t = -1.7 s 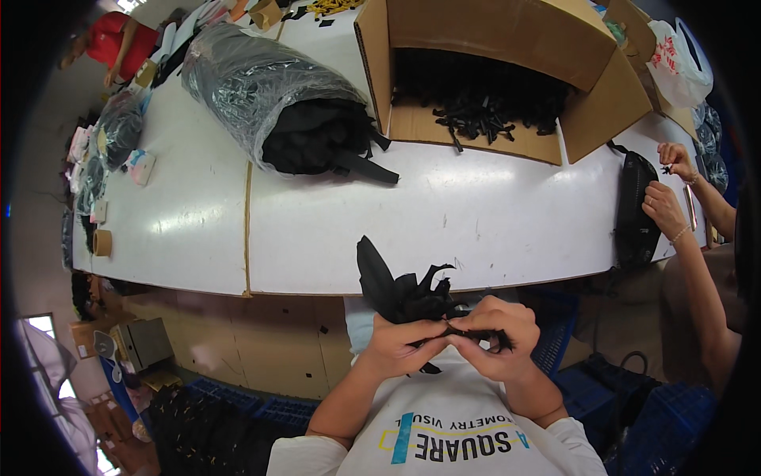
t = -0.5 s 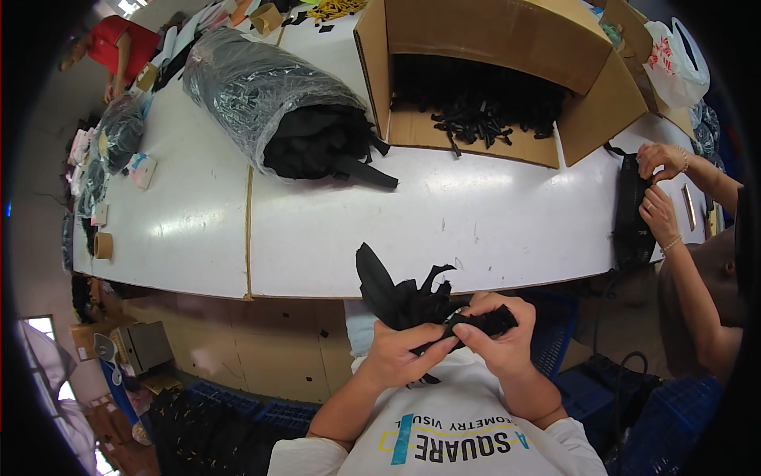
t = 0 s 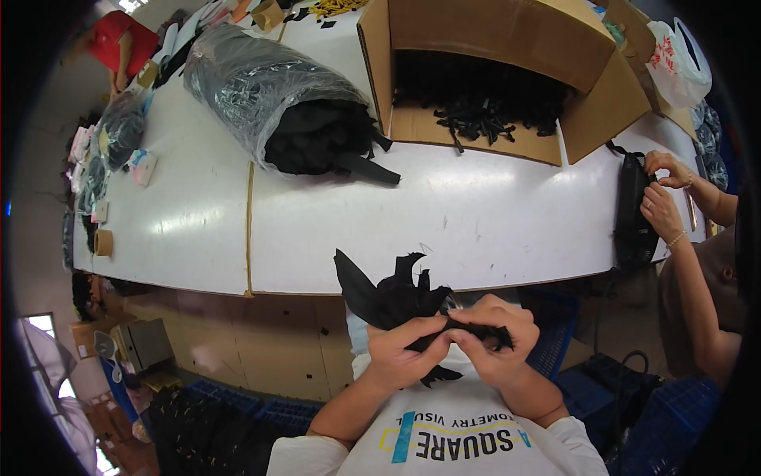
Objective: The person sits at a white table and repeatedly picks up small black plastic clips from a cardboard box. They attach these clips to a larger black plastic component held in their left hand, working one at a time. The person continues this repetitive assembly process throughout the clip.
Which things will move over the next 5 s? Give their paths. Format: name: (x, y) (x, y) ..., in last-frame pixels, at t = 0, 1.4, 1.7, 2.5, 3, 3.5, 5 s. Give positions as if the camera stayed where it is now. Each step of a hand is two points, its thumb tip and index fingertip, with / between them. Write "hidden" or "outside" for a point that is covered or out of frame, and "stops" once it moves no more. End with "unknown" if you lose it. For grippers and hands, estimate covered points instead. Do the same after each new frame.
large bundle of black fabric strips: (396, 303) (394, 325) (393, 330) (398, 333) (399, 330) (398, 319) (410, 299)
small bunch of black strips with clips: (487, 333) (489, 354) (489, 359) (489, 363) (489, 359) (489, 347) (508, 321)
left hand: (445, 331)/(445, 320) (453, 349)/(454, 336) (451, 361)/(453, 340) (449, 354)/(450, 344) (449, 351)/(449, 345) (450, 347)/(449, 340) (459, 333)/(462, 321)
right hand: (451, 333)/(458, 315) (452, 349)/(459, 332) (453, 357)/(457, 340) (456, 358)/(459, 343) (456, 355)/(460, 340) (458, 346)/(460, 330) (484, 326)/(494, 316)

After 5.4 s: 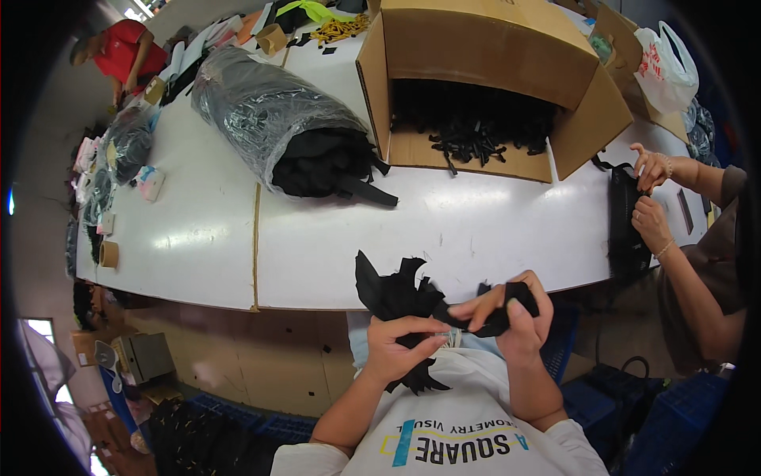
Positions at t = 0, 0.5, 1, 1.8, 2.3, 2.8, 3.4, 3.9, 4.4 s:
large bundle of black fabric strips: (402, 303) (419, 304) (411, 291) (407, 285) (399, 309) (397, 291) (361, 284) (344, 282) (348, 276)
small bunch of black strips with clips: (499, 312) (467, 324) (467, 320) (470, 314) (464, 319) (474, 312) (472, 254) (497, 187) (503, 189)
left hand: (446, 335)/(444, 327) (451, 348)/(443, 341) (426, 322)/(427, 308) (441, 321)/(436, 316) (451, 331)/(441, 329) (437, 320)/(433, 310) (406, 300)/(401, 297) (380, 296)/(376, 297) (386, 292)/(383, 284)
right hand: (507, 302)/(496, 304) (437, 327)/(444, 319) (439, 319)/(448, 315) (448, 321)/(452, 322) (444, 317)/(447, 329) (449, 306)/(455, 314) (448, 234)/(454, 234) (460, 157)/(464, 149) (463, 163)/(468, 149)

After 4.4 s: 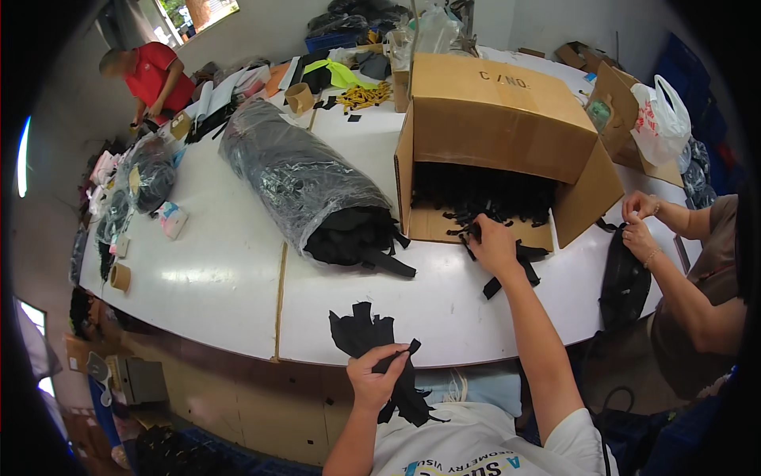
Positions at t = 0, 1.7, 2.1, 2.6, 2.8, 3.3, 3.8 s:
large bundle of black fabric strips: (371, 338) (419, 334) (419, 341) (404, 343) (408, 348) (408, 352) (406, 357)
small bunch of black strips with clips: (509, 259) (502, 352) (498, 356) (500, 350) (494, 358) (493, 356) (487, 356)
left hand: (404, 353)/(402, 346) (456, 354)/(461, 343) (457, 356)/(461, 348) (444, 357)/(449, 346) (447, 359)/(454, 350) stops
right hand: (473, 236)/(479, 223) (475, 351)/(475, 340) (473, 354)/(469, 345) (479, 352)/(487, 345) (472, 359)/(480, 353) (465, 361)/(469, 354) (464, 357)/(465, 355)

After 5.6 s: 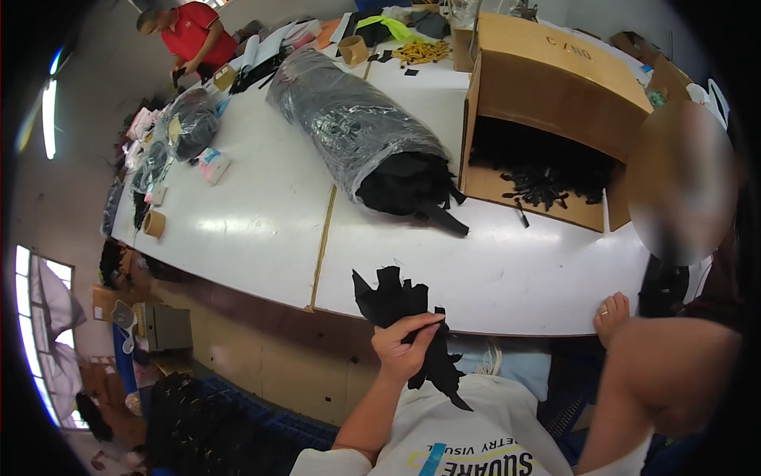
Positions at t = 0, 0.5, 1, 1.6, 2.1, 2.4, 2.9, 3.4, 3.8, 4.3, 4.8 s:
large bundle of black fabric strips: (402, 309) (408, 309) (411, 304) (442, 308) (447, 311) (441, 314) (444, 319) (443, 324) (448, 320) (444, 324) (438, 322)
small bunch of black strips with clips: hidden hidden hidden (513, 342) (528, 336) (526, 334) (526, 332) (521, 337) (524, 337) (523, 339) (519, 346)
left hand: (433, 323)/(435, 315) (440, 325)/(442, 318) (440, 320)/(443, 312) (480, 326)/(486, 319) (482, 329)/(494, 318) (481, 331)/(490, 320) (481, 335)/(491, 327) (478, 339)/(490, 328) (484, 338)/(494, 327) (484, 342)/(496, 330) (475, 344)/(482, 335)

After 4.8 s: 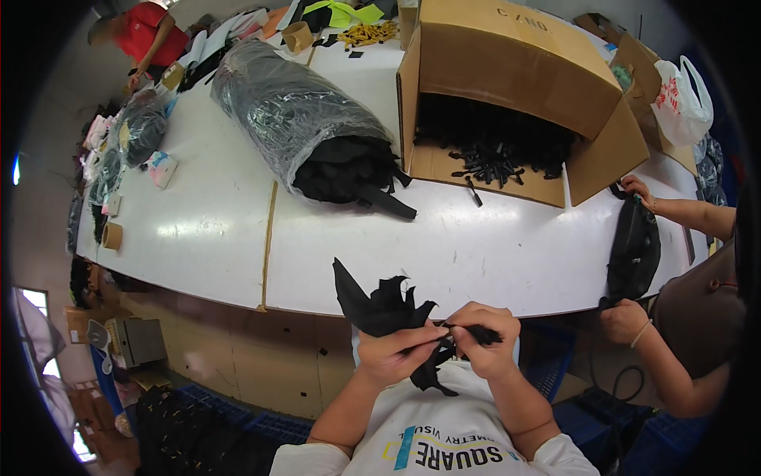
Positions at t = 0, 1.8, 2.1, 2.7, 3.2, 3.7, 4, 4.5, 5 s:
large bundle of black fabric strips: (390, 314) (390, 329) (394, 325) (408, 316) (405, 317) (407, 318) (407, 316) (405, 332) (409, 334)
small bunch of black strips with clips: (480, 336) (483, 360) (482, 362) (482, 360) (479, 361) (477, 358) (481, 360) (478, 369) (480, 372)
left hand: (433, 336)/(439, 327) (433, 348)/(450, 336) (436, 347)/(450, 336) (438, 345)/(451, 334) (438, 344)/(449, 335) (436, 342)/(446, 334) (435, 348)/(448, 339) (437, 363)/(449, 351) (441, 362)/(452, 355)
right hand: (451, 331)/(451, 325) (447, 356)/(458, 346) (445, 356)/(458, 347) (444, 351)/(456, 343) (445, 354)/(453, 345) (443, 351)/(452, 344) (442, 357)/(453, 347) (439, 370)/(452, 360) (446, 372)/(456, 362)

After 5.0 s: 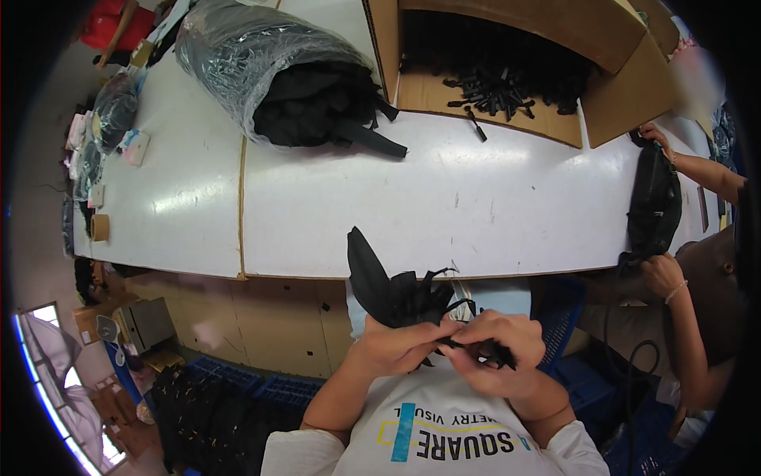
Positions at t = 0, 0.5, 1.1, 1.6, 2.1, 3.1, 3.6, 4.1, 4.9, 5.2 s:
large bundle of black fabric strips: (402, 300) (403, 303) (379, 320) (379, 328) (395, 316) (388, 307) (395, 303) (396, 300) (400, 296) (401, 293)
small bunch of black strips with clips: (489, 351) (485, 349) (490, 357) (490, 354) (488, 354) (490, 345) (489, 348) (484, 342) (489, 334) (486, 332)
left hand: (442, 333)/(455, 327) (438, 327)/(452, 323) (431, 337)/(448, 326) (450, 343)/(438, 343) (438, 348)/(458, 327) (447, 336)/(455, 320) (446, 322)/(452, 319) (447, 321)/(453, 318) (442, 318)/(446, 317) (444, 314)/(449, 312)
right hand: (448, 350)/(460, 339) (448, 343)/(458, 337) (439, 358)/(454, 342) (441, 357)/(456, 343) (438, 355)/(453, 341) (445, 342)/(458, 332) (447, 344)/(458, 335) (446, 337)/(456, 331) (449, 333)/(460, 325) (447, 330)/(459, 324)

